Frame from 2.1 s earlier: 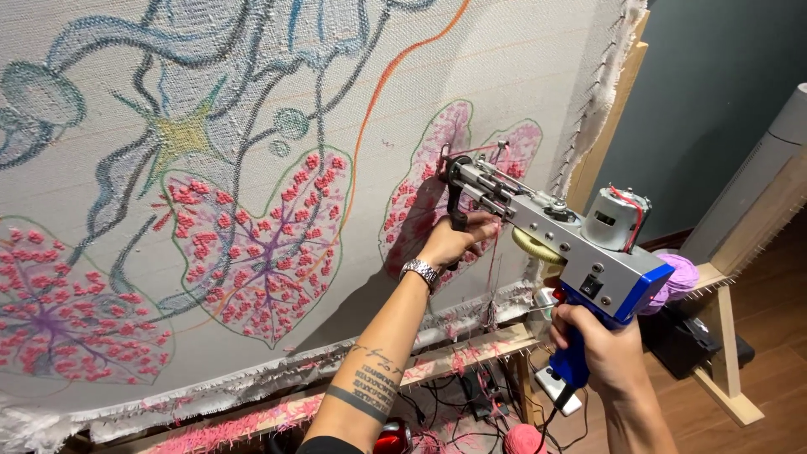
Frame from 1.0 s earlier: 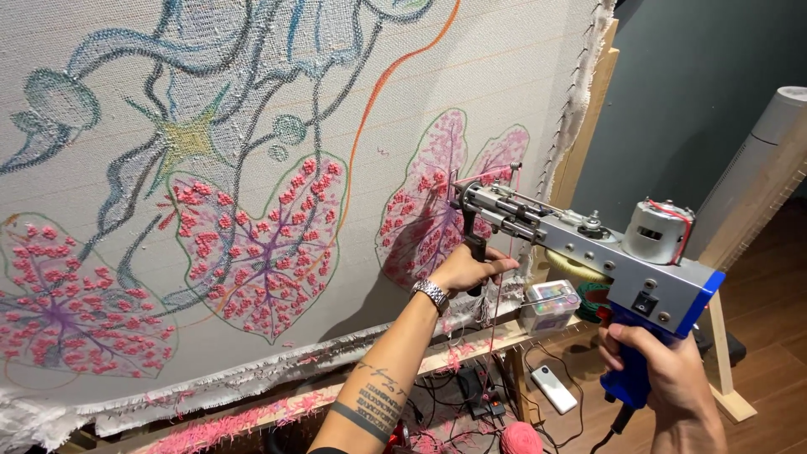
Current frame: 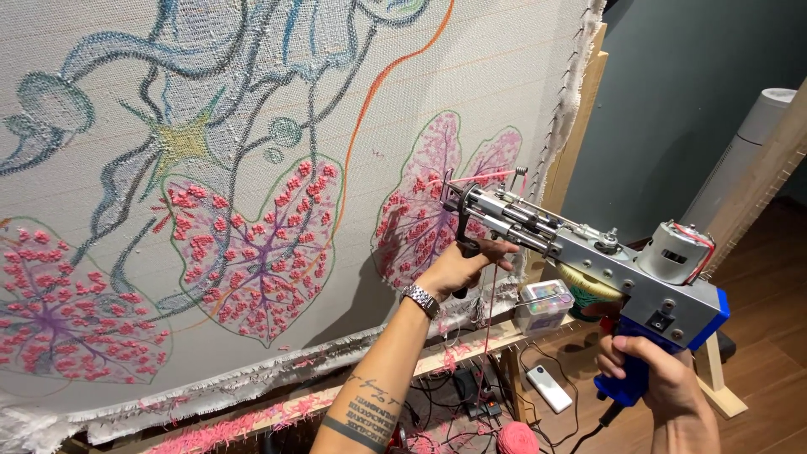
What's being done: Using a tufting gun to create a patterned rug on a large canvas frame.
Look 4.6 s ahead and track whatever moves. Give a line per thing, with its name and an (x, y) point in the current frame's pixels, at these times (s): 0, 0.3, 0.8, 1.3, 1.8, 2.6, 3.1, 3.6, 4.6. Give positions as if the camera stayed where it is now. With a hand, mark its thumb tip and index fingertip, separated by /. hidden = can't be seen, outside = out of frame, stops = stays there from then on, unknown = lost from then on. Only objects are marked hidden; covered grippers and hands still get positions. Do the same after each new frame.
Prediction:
silver and blue tufting gun: (603, 266) (602, 266) (602, 264) (588, 257) (561, 243) (529, 235) (535, 231) (588, 241) (625, 275)
left hand: (503, 249)/(515, 248) (503, 249)/(513, 249) (503, 250)/(512, 251) (500, 252)/(509, 253) (491, 237)/(497, 240) (477, 223)/(480, 223) (481, 218)/(482, 218) (510, 237)/(513, 237) (435, 174)/(439, 183)
right hand: (623, 339)/(607, 324) (618, 339)/(597, 324) (622, 336)/(615, 329) (607, 327)/(604, 322) (578, 313)/(577, 314) (533, 292)/(532, 302) (538, 290)/(534, 293) (603, 307)/(602, 300) (637, 343)/(614, 317)

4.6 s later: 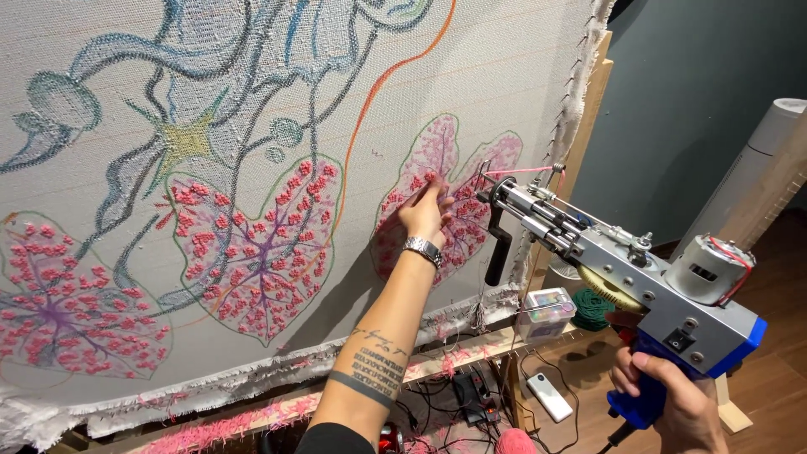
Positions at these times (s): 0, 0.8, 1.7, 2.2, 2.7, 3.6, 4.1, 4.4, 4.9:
silver and blue tufting gun: (627, 281) (616, 270) (598, 273) (589, 266) (585, 263) (532, 239) (531, 237) (535, 236) (562, 239)
left hand: (438, 176)/(442, 184) (453, 186)/(436, 190) (450, 221)/(445, 220) (502, 264)/(504, 248) (509, 265)/(507, 266) (493, 237)/(489, 235) (484, 233)/(481, 231) (487, 231)/(484, 226) (492, 237)/(497, 223)
right hand: (636, 351)/(614, 324) (634, 348)/(627, 327) (618, 349)/(606, 333) (611, 339)/(603, 325) (607, 336)/(603, 324) (556, 309)/(564, 291) (533, 300)/(523, 288) (534, 298)/(523, 285) (573, 307)/(572, 299)

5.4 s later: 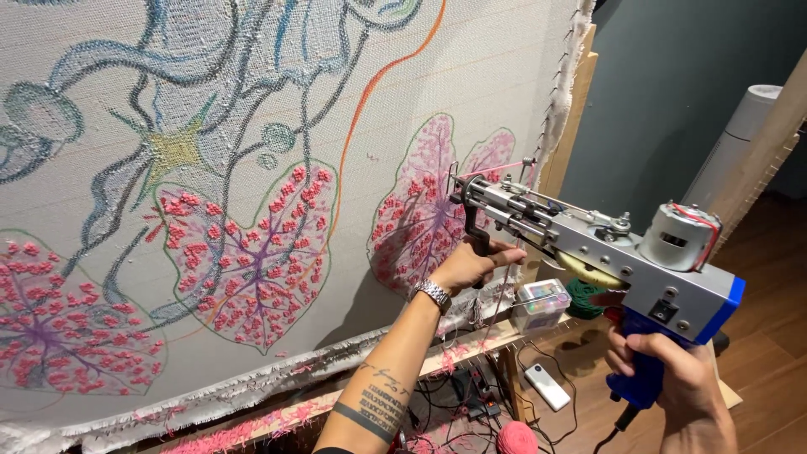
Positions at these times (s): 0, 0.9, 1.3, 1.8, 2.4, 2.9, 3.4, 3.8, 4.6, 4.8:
silver and blue tufting gun: (605, 255) (605, 259) (593, 263) (570, 254) (525, 246) (545, 244) (552, 236) (586, 246) (488, 271) (439, 298)
left hand: (519, 253)/(521, 258) (509, 259)/(515, 249) (505, 269)/(504, 269) (502, 268)/(492, 265) (481, 238)/(476, 240) (489, 239)/(485, 238) (489, 227)/(488, 225) (499, 241)/(505, 232) (401, 307)/(413, 303) (368, 349)/(374, 339)
right hand: (637, 338)/(621, 313) (633, 341)/(622, 318) (622, 340)/(604, 318) (600, 329)/(586, 314) (546, 317)/(548, 302) (563, 310)/(557, 304) (568, 299)/(557, 290) (616, 311)/(609, 300) (593, 216)/(539, 216) (462, 202)/(457, 205)

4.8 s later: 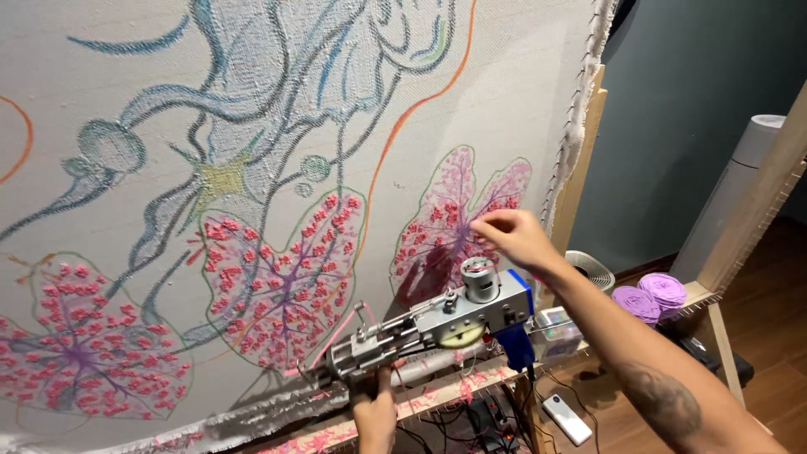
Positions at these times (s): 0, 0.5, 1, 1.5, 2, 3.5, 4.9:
silver and blue tufting gun: (454, 318) (438, 334) (450, 356) (445, 355) (437, 352) (609, 306) (639, 292)
left hand: (385, 367)/(391, 358) (371, 381)/(364, 364) (382, 392)/(372, 376) (377, 401)/(375, 378) (369, 395)/(364, 373) (507, 319)/(506, 316) (527, 306)/(528, 306)
right hand: (477, 224)/(472, 227) (450, 209)/(456, 208) (454, 213)/(460, 213) (444, 223)/(450, 225) (473, 255)/(462, 273) (656, 369)/(626, 352) (688, 362)/(652, 335)

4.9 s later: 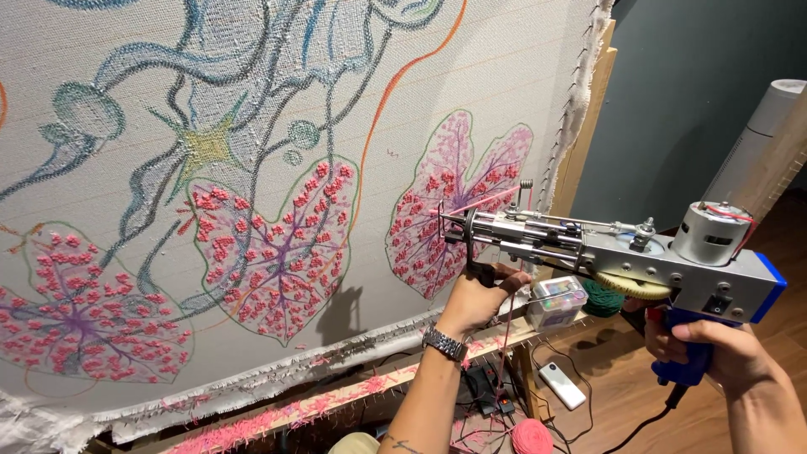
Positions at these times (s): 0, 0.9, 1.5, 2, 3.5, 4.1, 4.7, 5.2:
silver and blue tufting gun: (637, 264) (643, 265) (637, 251) (610, 227) (551, 214) (530, 205) (531, 202) (584, 208)
left hand: (522, 277)/(524, 278) (519, 277)/(536, 272) (516, 273)/(529, 266) (511, 239)/(507, 246) (465, 219)/(472, 213) (456, 206)/(462, 205) (460, 200)/(464, 199) (489, 220)/(497, 221)
right hand: (682, 333)/(648, 307) (691, 334)/(661, 315) (688, 324)/(656, 309) (647, 302)/(641, 296) (583, 282)/(576, 266) (550, 269)/(547, 271) (557, 266)/(552, 258) (629, 285)/(618, 267)

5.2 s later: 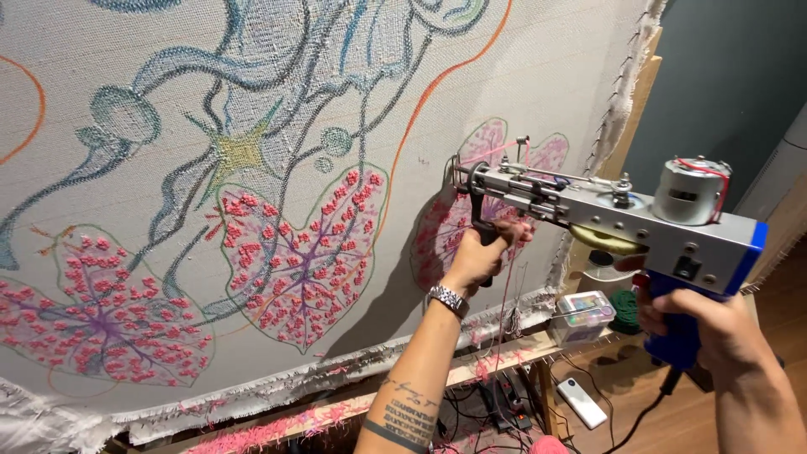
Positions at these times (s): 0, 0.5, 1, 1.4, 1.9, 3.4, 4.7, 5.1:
silver and blue tufting gun: (618, 222) (644, 229) (617, 226) (571, 222) (559, 215) (612, 225) (599, 229) (556, 228)
left hand: (516, 230)/(524, 231) (528, 248)/(528, 252) (517, 255)/(520, 254) (510, 232)/(505, 230) (504, 222)/(500, 213) (536, 252)/(526, 250) (526, 244)/(519, 242) (507, 231)/(504, 227)
right hand: (666, 303)/(654, 284) (691, 310)/(684, 305) (662, 307)/(647, 293) (595, 297)/(587, 287) (584, 287)/(576, 278) (662, 307)/(639, 288) (644, 309)/(618, 287) (583, 301)/(579, 292)

